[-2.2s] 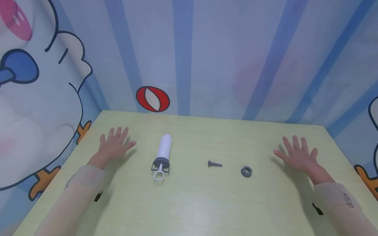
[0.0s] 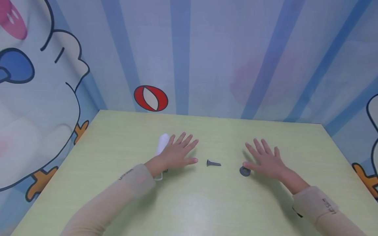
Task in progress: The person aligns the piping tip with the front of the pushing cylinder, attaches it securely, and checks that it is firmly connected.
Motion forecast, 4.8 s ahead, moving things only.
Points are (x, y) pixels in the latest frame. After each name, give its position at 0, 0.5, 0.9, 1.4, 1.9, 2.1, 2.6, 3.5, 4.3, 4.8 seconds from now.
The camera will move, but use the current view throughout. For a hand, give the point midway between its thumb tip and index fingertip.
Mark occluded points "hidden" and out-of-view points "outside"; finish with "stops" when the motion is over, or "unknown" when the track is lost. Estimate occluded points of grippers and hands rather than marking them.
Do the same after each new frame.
narrow gray piping tip: (213, 163) (213, 163) (213, 163) (213, 163) (214, 163) (214, 160) (212, 155) hidden (211, 153) (216, 155)
gray coupler ring: (245, 171) (245, 171) (245, 171) (245, 171) (245, 169) (245, 169) (245, 169) (241, 159) (232, 155) (226, 156)
left hand: (196, 147) (206, 153) (209, 156) (209, 158) (209, 160) (209, 157) (207, 152) unknown
right hand: (241, 150) (236, 157) (235, 160) (238, 164) (238, 167) (238, 167) (238, 166) (235, 156) (227, 153) (221, 154)

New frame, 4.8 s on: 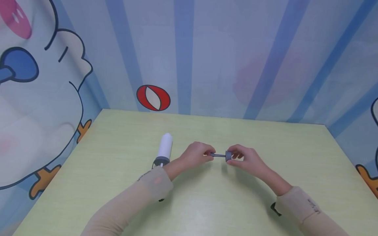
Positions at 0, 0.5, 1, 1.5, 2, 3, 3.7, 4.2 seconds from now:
narrow gray piping tip: (218, 155) (219, 156) (223, 157) stops
gray coupler ring: (229, 156) (226, 157) (222, 157) stops
left hand: (212, 153) (215, 154) (215, 154) (216, 152) (215, 153) (211, 152) (185, 142) (175, 140)
right hand: (223, 154) (220, 155) (217, 155) stops

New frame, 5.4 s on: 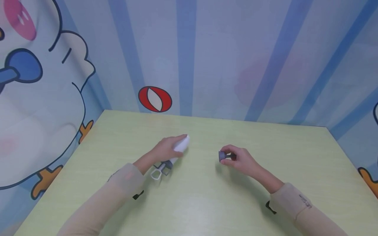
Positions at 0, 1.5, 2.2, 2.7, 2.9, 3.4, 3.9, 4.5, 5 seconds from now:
white piping cylinder with plunger: (174, 155) (186, 168) stops
narrow gray piping tip: (227, 156) (217, 158) (216, 160) (216, 160) (217, 161) (217, 159) stops
gray coupler ring: (222, 156) (212, 158) stops
left hand: (185, 142) (197, 160) stops
right hand: (217, 154) (208, 156) (206, 159) (207, 159) (207, 158) (207, 158) (207, 158) (208, 153) (208, 156)

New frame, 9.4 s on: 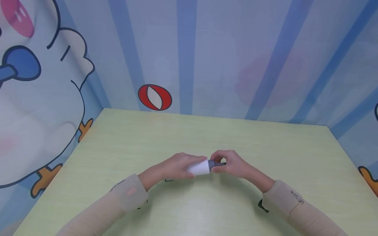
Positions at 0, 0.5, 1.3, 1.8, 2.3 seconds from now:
white piping cylinder with plunger: (187, 170) (188, 161) (192, 141) stops
narrow gray piping tip: (219, 165) (220, 159) (220, 142) stops
gray coupler ring: (211, 165) (213, 159) (214, 142) stops
left hand: (200, 164) (200, 157) (201, 140) stops
right hand: (209, 162) (210, 157) (211, 141) stops

